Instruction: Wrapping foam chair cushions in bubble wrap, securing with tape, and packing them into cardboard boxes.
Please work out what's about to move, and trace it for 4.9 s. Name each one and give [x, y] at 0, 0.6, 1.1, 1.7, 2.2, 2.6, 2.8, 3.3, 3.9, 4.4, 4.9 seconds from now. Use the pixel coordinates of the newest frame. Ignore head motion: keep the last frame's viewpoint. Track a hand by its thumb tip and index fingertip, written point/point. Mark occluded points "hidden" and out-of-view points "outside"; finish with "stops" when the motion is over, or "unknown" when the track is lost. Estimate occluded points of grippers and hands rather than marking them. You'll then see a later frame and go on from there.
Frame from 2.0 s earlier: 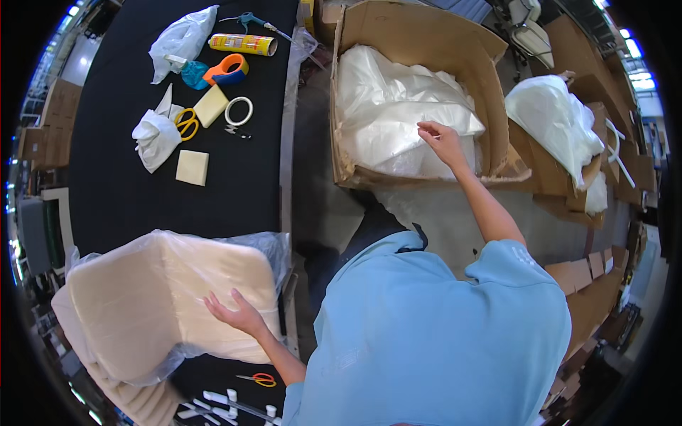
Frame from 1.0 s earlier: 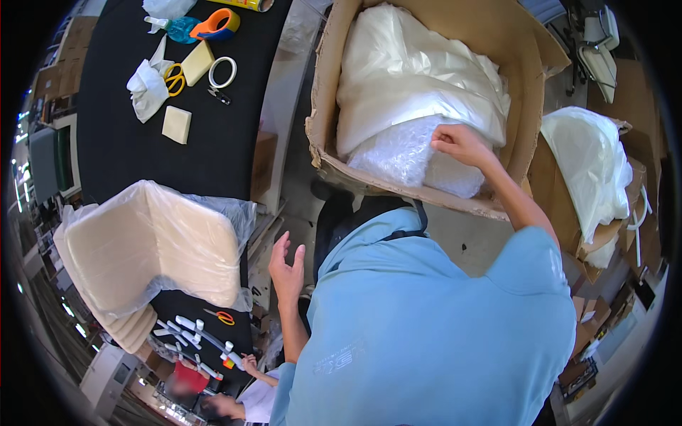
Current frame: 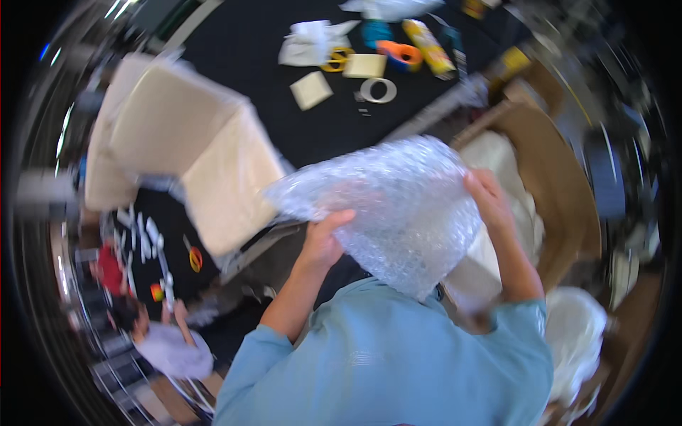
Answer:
cream chair cushion in plastic cover: [192, 160] [192, 160] [192, 160] [192, 160] [192, 160] [192, 160] [192, 160] [192, 160] [192, 160] [192, 140] [204, 148]
bubble wrap bag: [389, 208] [342, 201] [249, 216] [191, 220] [165, 170] [94, 107] [96, 89] [144, 86] [184, 112] [159, 109] [161, 115]
left hand: [340, 211]/[347, 180] [326, 240]/[310, 217] [231, 250]/[235, 244] [164, 224]/[159, 218] [125, 223]/[121, 219] [45, 191]/[38, 187] [58, 167]/[52, 166] [124, 143]/[129, 137] [164, 181]/[161, 176] [140, 165]/[142, 164] [143, 179]/[146, 179]
right hand: [458, 178]/[449, 180] [329, 254]/[328, 222] [268, 174]/[263, 170] [187, 185]/[170, 183] [223, 62]/[213, 63] outside outside [183, 39]/[184, 39] [240, 79]/[239, 76] [186, 87]/[195, 58] [202, 97]/[208, 83]

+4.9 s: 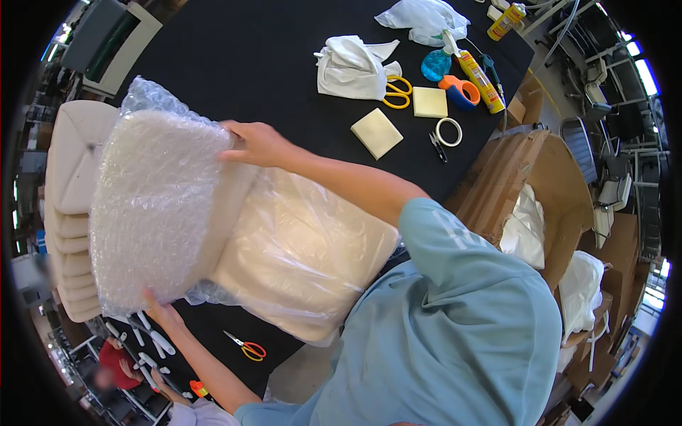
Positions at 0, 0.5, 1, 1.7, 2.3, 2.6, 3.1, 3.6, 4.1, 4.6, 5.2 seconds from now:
orange and blue tape dispenser: [459, 92] [457, 93] [463, 98] [316, 253] [281, 288] [223, 291] [193, 281] [190, 271] [214, 258] [219, 259] [208, 264]
left hand: [145, 288]/[143, 281] [144, 282]/[142, 278] [169, 311]/[160, 320] [297, 302]/[260, 290] [238, 296]/[241, 294] [172, 301]/[175, 298] [151, 264]/[152, 260] [151, 271]/[151, 258] [172, 254]/[176, 247] [195, 256]/[204, 241] [196, 257]/[192, 248]
right hand: [222, 159]/[220, 134] [458, 103]/[467, 90] [465, 119]/[468, 110] [354, 232]/[335, 238] [314, 294]/[307, 274] [251, 293]/[245, 281] [215, 283]/[211, 271] [209, 272]/[210, 257] [231, 262]/[236, 246] [233, 259]/[243, 243] [217, 263]/[233, 247]

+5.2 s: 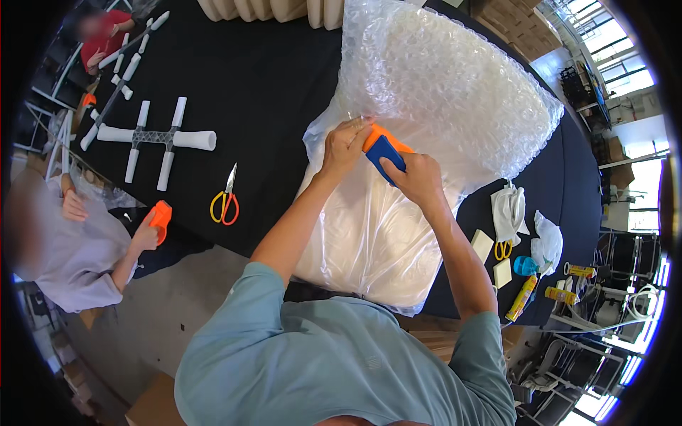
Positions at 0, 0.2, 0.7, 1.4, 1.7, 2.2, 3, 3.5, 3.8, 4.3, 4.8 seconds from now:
cream chair cushion in plastic cover: [400, 165] [400, 165] [400, 165] [400, 165] [400, 165] [445, 180] [415, 176] [420, 171] stops
bubble wrap bag: [442, 91] [442, 91] [442, 91] [442, 91] [442, 91] [470, 92] [472, 109] [492, 114] stops
orange and blue tape dispenser: [386, 151] [386, 152] [386, 168] [415, 252] [424, 268] [469, 284] [475, 276] [504, 256] [509, 261] [524, 231] [504, 168]
left hand: [368, 128]/[371, 120] [367, 128]/[370, 120] [369, 129]/[371, 124] [378, 123]/[379, 135] [371, 132]/[375, 138] [521, 178]/[528, 170] [462, 192]/[479, 182] [498, 250]/[505, 235] [500, 280]/[512, 256] [455, 210]/[454, 206] [434, 183]/[433, 177]
right hand: [383, 159]/[397, 171] [384, 158]/[401, 168] [383, 176]/[399, 180] [415, 258]/[414, 266] [422, 277]/[417, 283] [458, 293]/[454, 291] [469, 285]/[464, 284] [498, 272]/[509, 265] [502, 278]/[513, 272] [524, 244]/[527, 239] [505, 181]/[508, 173]

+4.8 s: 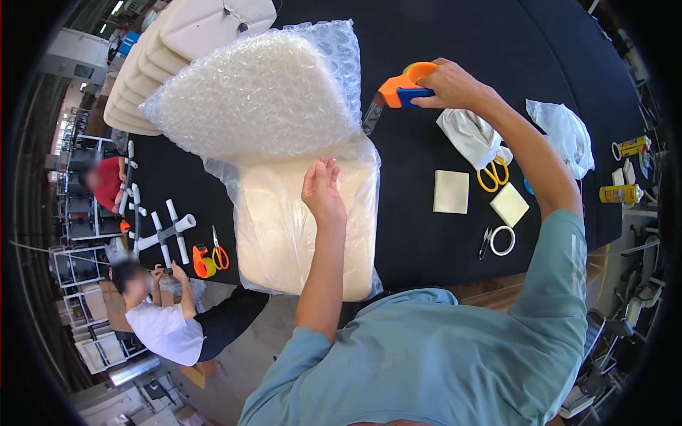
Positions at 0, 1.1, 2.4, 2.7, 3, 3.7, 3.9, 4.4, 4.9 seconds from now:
cream chair cushion in plastic cover: [288, 160] [288, 160] [288, 160] [288, 160] [288, 160] [285, 178] [309, 178] [288, 161] [305, 167]
bubble wrap bag: [256, 94] [256, 94] [256, 94] [256, 94] [256, 94] [225, 78] [258, 100] [235, 96] [262, 76]
orange and blue tape dispenser: [408, 87] [392, 73] [405, 94] [455, 132] [478, 180] [511, 234] [530, 237] [537, 237] [537, 237]
left hand: [319, 165]/[319, 158] [355, 158]/[353, 153] [327, 117]/[330, 113] [331, 138]/[330, 121] [393, 158]/[398, 126] [290, 118]/[302, 95] [352, 132]/[380, 108] [278, 249]/[252, 240] [271, 251]/[273, 247]
right hand: [414, 101]/[426, 87] [399, 86]/[417, 76] [406, 98]/[423, 98] [461, 133]/[462, 149] [481, 189]/[474, 197] [504, 244]/[503, 243] [518, 245]/[525, 250] [426, 232]/[431, 218] [392, 238]/[398, 229]

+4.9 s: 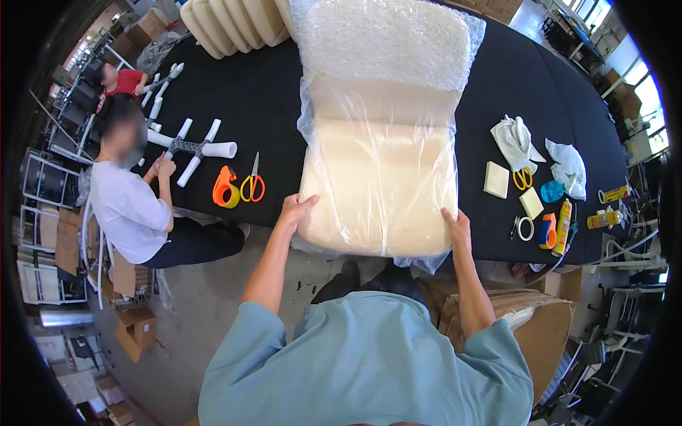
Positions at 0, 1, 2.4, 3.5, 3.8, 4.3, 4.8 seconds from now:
cream chair cushion in plastic cover: [382, 128] [419, 167] [388, 149] stops
bubble wrap bag: [384, 40] [395, 96] [398, 77] stops
bubble wrap bag: hidden hidden [457, 356] [474, 315] [445, 332] [383, 283] [351, 281]
left hand: [316, 197]/[313, 198] [365, 174]/[367, 142] [385, 284]/[388, 264] [466, 274]/[471, 268] [401, 267]/[402, 259] [364, 299]/[309, 270] [295, 256]/[273, 232]
right hand: [442, 210]/[443, 207] [530, 228]/[569, 225] [469, 365]/[460, 376] [512, 335]/[529, 324] [493, 328]/[499, 314] [398, 262]/[398, 246] [360, 259]/[361, 266]

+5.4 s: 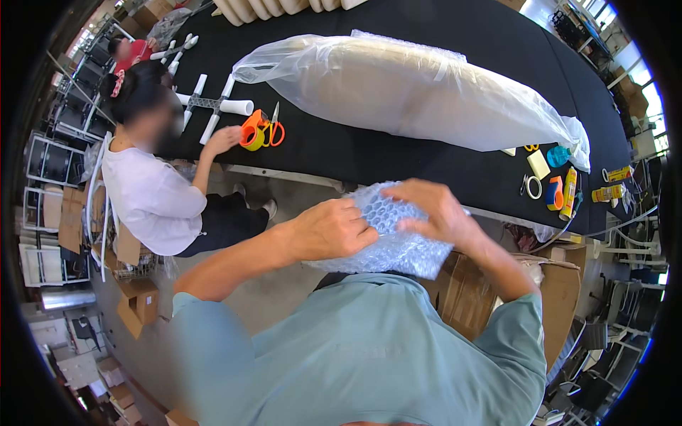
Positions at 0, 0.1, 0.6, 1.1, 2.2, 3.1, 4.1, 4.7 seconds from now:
cream chair cushion in plastic cover: [405, 94] [405, 94] [405, 94] [405, 94] [405, 94] [408, 96] [442, 67] [389, 62]
bubble wrap bag: [410, 43] [410, 43] [410, 43] [410, 43] hidden [423, 68] [435, 64] [430, 74]
bubble wrap bag: [389, 234] [385, 213] [340, 195] [418, 211] [406, 79] [401, 100] [411, 52] [337, 40]
left hand: [356, 238]/[355, 235] [349, 239]/[351, 234] [243, 163]/[236, 161] [302, 145]/[296, 149] [295, 65]/[302, 73] [281, 52]/[285, 40] [447, 126]/[388, 85] [360, 91]/[328, 75]
right hand: [394, 232]/[388, 193] [386, 266]/[376, 231] [448, 229]/[459, 223] [527, 176]/[521, 177] [494, 100]/[488, 93] [462, 136]/[494, 119] [528, 187]/[541, 180] [540, 203]/[545, 212]

